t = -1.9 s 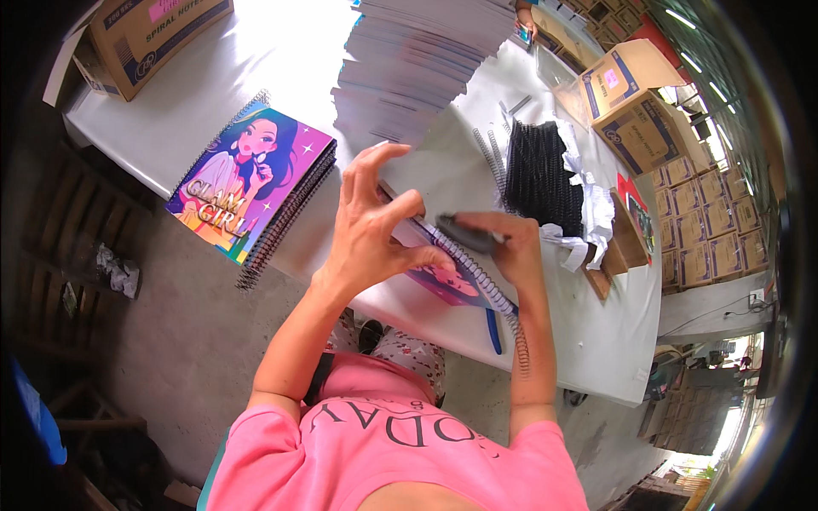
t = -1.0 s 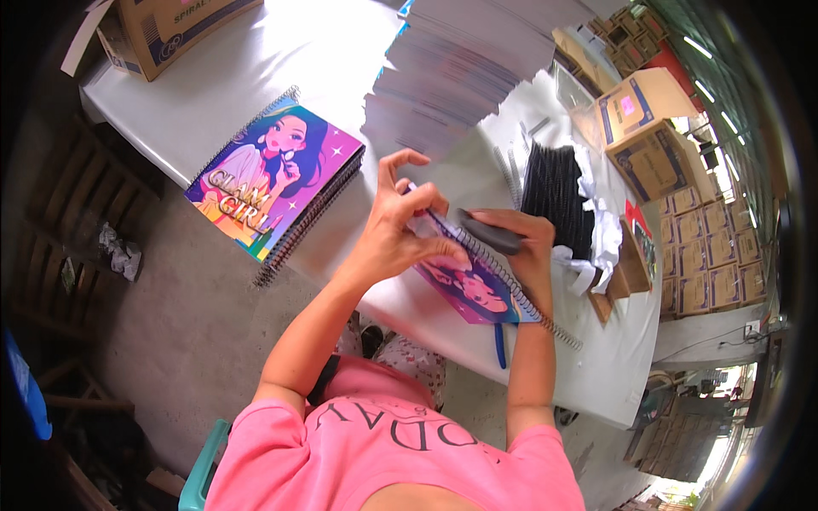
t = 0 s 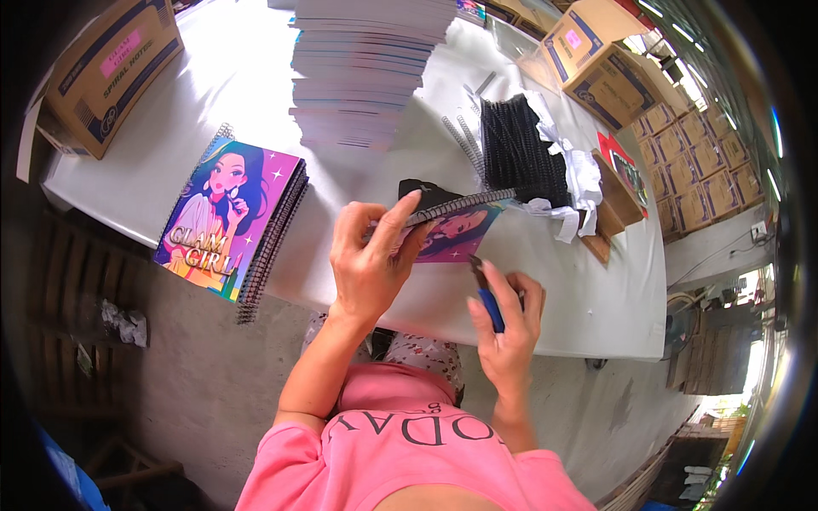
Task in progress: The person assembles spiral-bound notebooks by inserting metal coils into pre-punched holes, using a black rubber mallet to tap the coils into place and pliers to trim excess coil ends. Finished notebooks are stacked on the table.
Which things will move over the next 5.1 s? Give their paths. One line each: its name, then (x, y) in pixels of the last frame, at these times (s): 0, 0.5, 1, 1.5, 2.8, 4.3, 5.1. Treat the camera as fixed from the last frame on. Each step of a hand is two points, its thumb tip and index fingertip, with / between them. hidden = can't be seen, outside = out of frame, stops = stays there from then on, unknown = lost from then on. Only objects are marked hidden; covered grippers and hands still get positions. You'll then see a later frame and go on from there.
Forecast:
black rubber pad: (427, 194) (427, 194) (427, 194) (427, 194) (424, 222) (450, 196) (450, 196)
blue-handled pliers: (487, 294) (466, 270) (465, 266) (568, 250) (537, 264) (536, 261) (425, 297)
Glam Girl notebook: (447, 231) (443, 230) (439, 236) (430, 271) (439, 271) (401, 213) (422, 214)
black spiral coil: (460, 204) (462, 209) (465, 215) (478, 273) (465, 268) (404, 173) (426, 194)
left hand: (422, 228)/(415, 204) (418, 236)/(409, 229) (419, 244)/(411, 239) (424, 258)/(401, 239) (420, 262)/(360, 199) (350, 216)/(337, 204) (378, 246)/(383, 239)
right hand: (470, 305)/(487, 267) (450, 283)/(458, 243) (462, 273)/(476, 252) (553, 256)/(569, 242) (427, 228)/(411, 210) (520, 274)/(532, 250) (438, 306)/(419, 271)

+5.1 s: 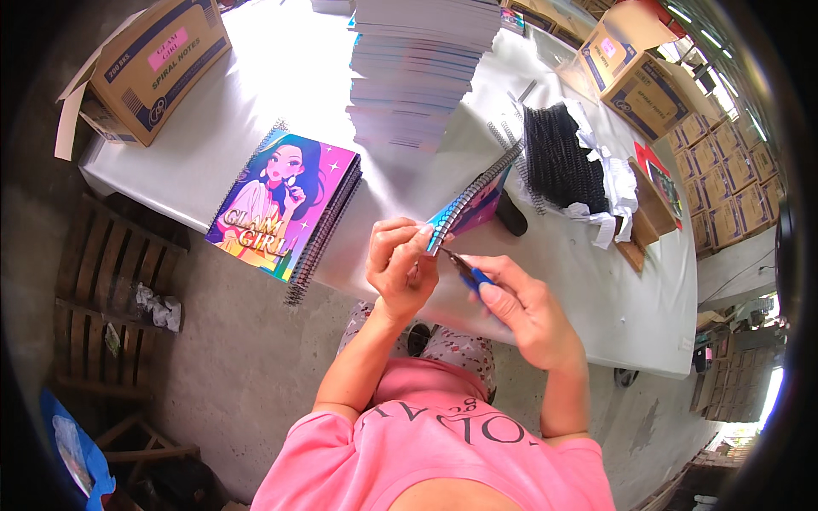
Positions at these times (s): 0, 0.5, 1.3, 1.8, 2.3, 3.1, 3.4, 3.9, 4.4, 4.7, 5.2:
blue-handled pliers: (474, 276) (540, 284) (546, 290) stops
Glam Girl notebook: (470, 207) (452, 231) (294, 154) (294, 203) stops
Glam Girl notebook: hidden hidden hidden hidden hidden outside outside (448, 233) stops
black spiral coil: (473, 192) (451, 188) (373, 191) (335, 231) (327, 244) (324, 225) stops
left hand: (427, 238)/(434, 229) (366, 223)/(362, 203) (91, 284)/(85, 251) (198, 227)/(225, 207) (201, 226)/(219, 211) outside outside (517, 258)/(517, 226) (508, 272)/(489, 253) (527, 274)/(493, 245) (520, 270)/(507, 234)
right hand: (482, 292)/(466, 260) (525, 295)/(541, 268) (340, 109)/(373, 72) (353, 142)/(367, 131) (359, 138)/(347, 142) outside outside (508, 274)/(508, 237) (511, 151)/(513, 149) (559, 153)/(553, 126) (556, 266)/(553, 246)

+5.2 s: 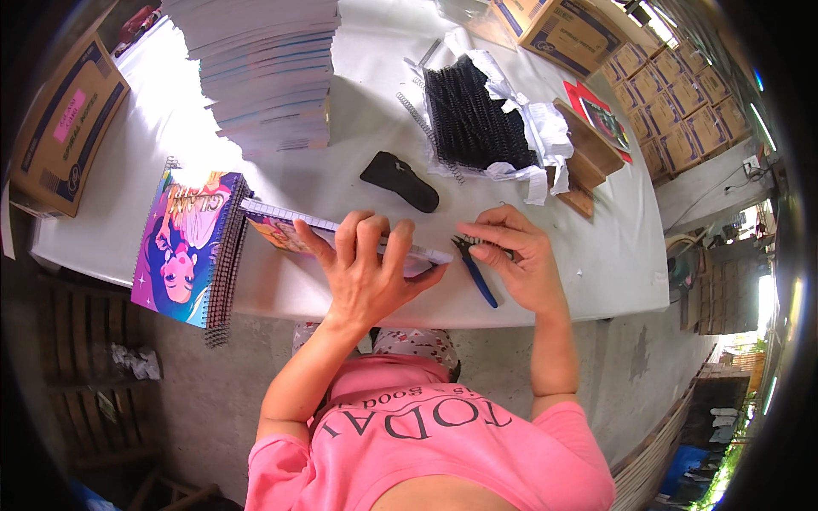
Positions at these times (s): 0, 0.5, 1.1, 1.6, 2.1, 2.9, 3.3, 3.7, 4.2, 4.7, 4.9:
black rubber pad: (400, 181) (400, 181) (400, 181) (421, 178) (467, 246) (395, 220) (435, 257) (427, 241) (338, 243) (384, 189) (384, 189)
Glam Girl notebook: (343, 240) (342, 234) (339, 253) (340, 266) (338, 263) (351, 279) (334, 277) (323, 289) (341, 297) (304, 247) (323, 233)
black spiral coil: (486, 245) (469, 257) (480, 272) (482, 291) (475, 290) (428, 254) (412, 284) (407, 276) (404, 275) (357, 202) (360, 205)
left hand: (435, 257)/(405, 224) (436, 256)/(407, 218) (415, 262)/(386, 237) (418, 273)/(380, 268) (426, 272)/(388, 234) (390, 257)/(324, 233) (377, 261)/(318, 230) (363, 264)/(289, 211) (365, 266)/(283, 213) (310, 238)/(293, 224) (339, 246)/(311, 228)
right hand: (472, 248)/(464, 226) (459, 257)/(456, 249) (471, 247)/(450, 246) (442, 197)/(437, 177) (495, 269)/(483, 256) (424, 225)/(418, 215) (403, 241)/(395, 227) (389, 232)/(366, 228) (359, 223)/(330, 207) (475, 278)/(495, 240) (462, 293)/(483, 254)

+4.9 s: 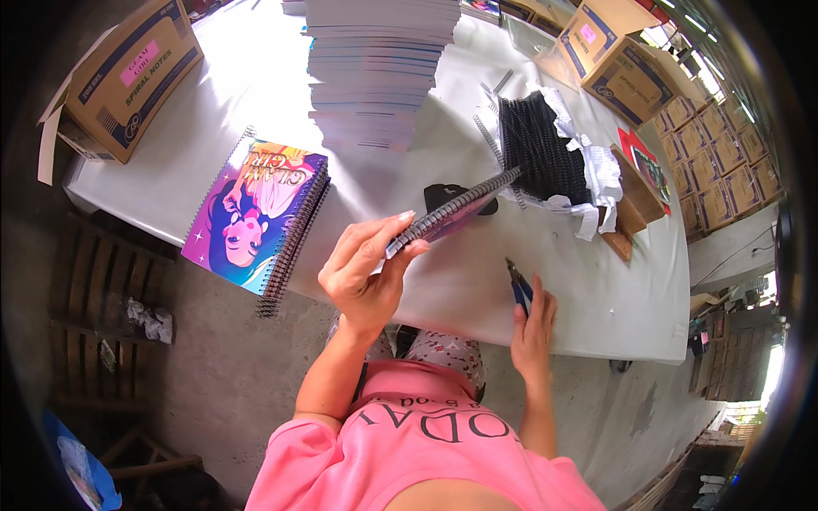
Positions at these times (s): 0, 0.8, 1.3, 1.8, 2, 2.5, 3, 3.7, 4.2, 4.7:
blue-handled pliers: (520, 287) (438, 339) (513, 281) (523, 290) stops
Glam Girl notebook: (450, 215) (439, 232) (372, 264) (242, 214) (246, 213) (259, 207) stops
black spiral coil: (454, 206) (449, 224) (368, 203) (208, 186) stops
left hand: (423, 240)/(405, 217) (398, 255)/(402, 250) (268, 269)/(242, 244) (181, 238)/(172, 226) (183, 243)/(186, 228) (151, 245)/(154, 227) outside outside outside outside
right hand: (510, 309)/(533, 276) (466, 344)/(435, 308) (501, 280)/(525, 241) (290, 157)/(292, 129) (304, 142)/(312, 125) (350, 108)/(348, 92) outside outside outside outside

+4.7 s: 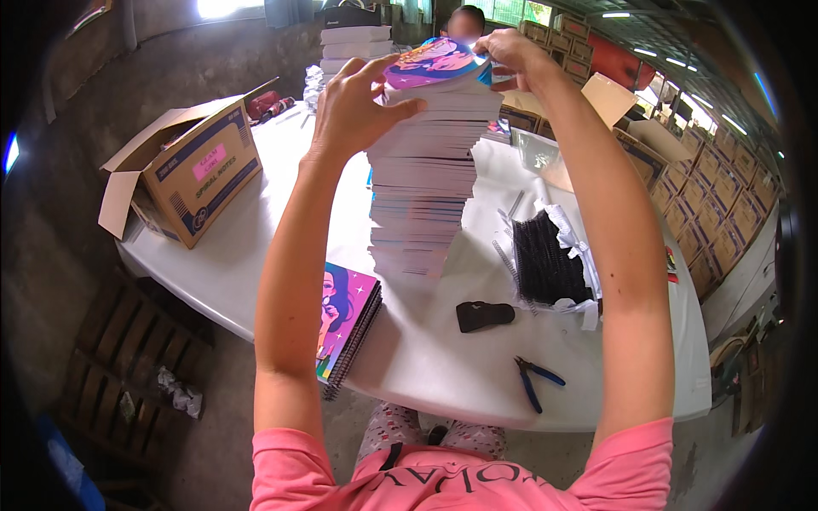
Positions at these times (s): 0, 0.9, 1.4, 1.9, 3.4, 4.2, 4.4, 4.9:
Glam Girl notebook: (435, 63) (437, 60) (474, 345) (462, 354) (465, 343) (459, 348) stops
black spiral coil: hidden hidden hidden hidden (543, 349) (545, 363) (550, 367) (545, 385)
left hand: (426, 105)/(397, 55) (417, 85)/(357, 32) (411, 335)/(408, 320) (444, 364)/(408, 335) (495, 356)/(505, 339) (510, 361)/(495, 344) (504, 357)/(490, 343) (499, 372)/(479, 360)
right hand: (470, 45)/(472, 55) (478, 52)/(481, 38) (534, 342)/(552, 286) (485, 373)/(492, 359) (545, 352)/(540, 340) (547, 357)/(537, 347) (548, 357)/(539, 346) (503, 318)/(497, 304)

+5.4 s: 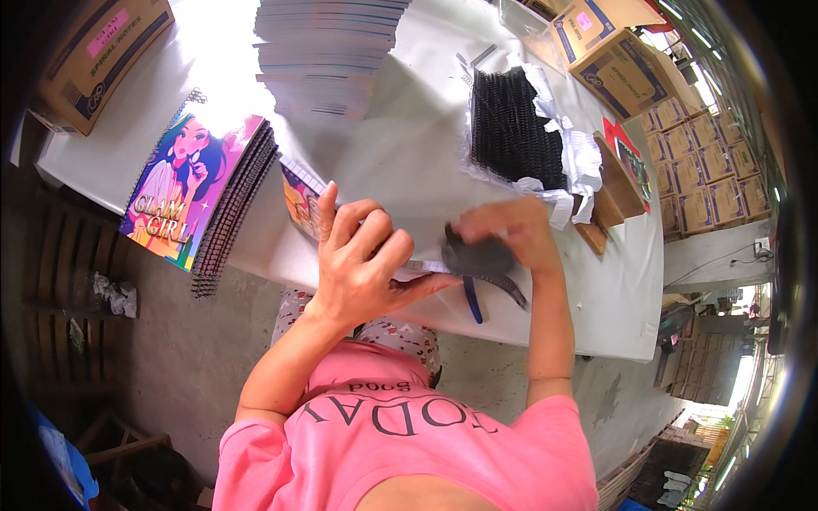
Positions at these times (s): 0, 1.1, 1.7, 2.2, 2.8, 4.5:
black rubber pad: (478, 253) (375, 229) (448, 277) (383, 250) (383, 208) (359, 213)
Glam Girl notebook: (358, 236) (388, 259) (375, 256) (382, 277) (396, 260) (384, 264)
black spiral coil: (504, 284) (464, 278) (495, 324) (461, 299) (418, 250) (413, 256)
left hand: (450, 273)/(395, 253) (406, 268)/(340, 224) (399, 254)/(331, 212) (381, 255)/(301, 188) (374, 247)/(302, 182) (310, 218)/(302, 203)
right hand: (516, 253)/(492, 247) (450, 251)/(431, 238) (433, 218)/(416, 211) (407, 214)/(386, 203) (374, 198)/(341, 182) (375, 218)/(350, 203)

